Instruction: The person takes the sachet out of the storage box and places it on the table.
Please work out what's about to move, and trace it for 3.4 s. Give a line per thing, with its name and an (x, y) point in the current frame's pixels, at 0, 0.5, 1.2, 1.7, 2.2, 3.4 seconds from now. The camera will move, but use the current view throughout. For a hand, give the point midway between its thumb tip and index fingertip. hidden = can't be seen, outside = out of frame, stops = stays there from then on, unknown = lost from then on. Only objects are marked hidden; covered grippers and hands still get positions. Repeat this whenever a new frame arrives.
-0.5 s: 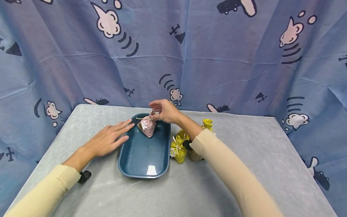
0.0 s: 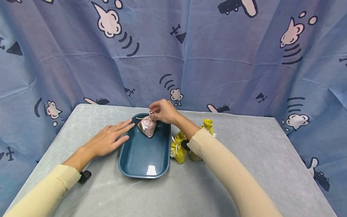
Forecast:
pink sachet: (148, 126) (151, 126) (153, 123) (167, 119) (193, 118) (228, 142)
right hand: (156, 113) (156, 112) (158, 107) (174, 102) (204, 101) (239, 126)

